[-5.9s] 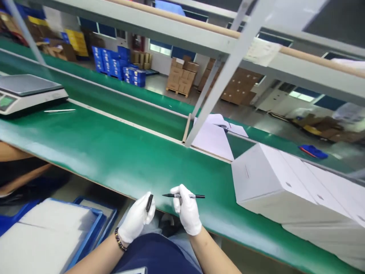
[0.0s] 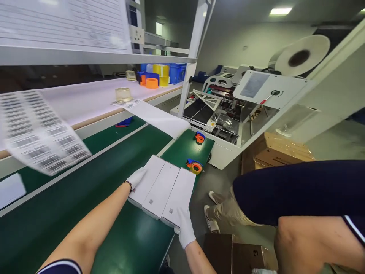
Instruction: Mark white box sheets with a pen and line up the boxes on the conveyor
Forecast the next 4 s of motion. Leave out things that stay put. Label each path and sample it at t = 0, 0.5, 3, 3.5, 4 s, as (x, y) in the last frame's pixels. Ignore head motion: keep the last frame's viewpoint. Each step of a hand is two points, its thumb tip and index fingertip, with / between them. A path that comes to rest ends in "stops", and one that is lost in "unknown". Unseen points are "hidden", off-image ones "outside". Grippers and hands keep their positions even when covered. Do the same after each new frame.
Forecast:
set of three white boxes: (162, 189) (173, 176) (170, 181) stops
right hand: (178, 204)/(180, 201) (194, 187)/(201, 188) outside unknown

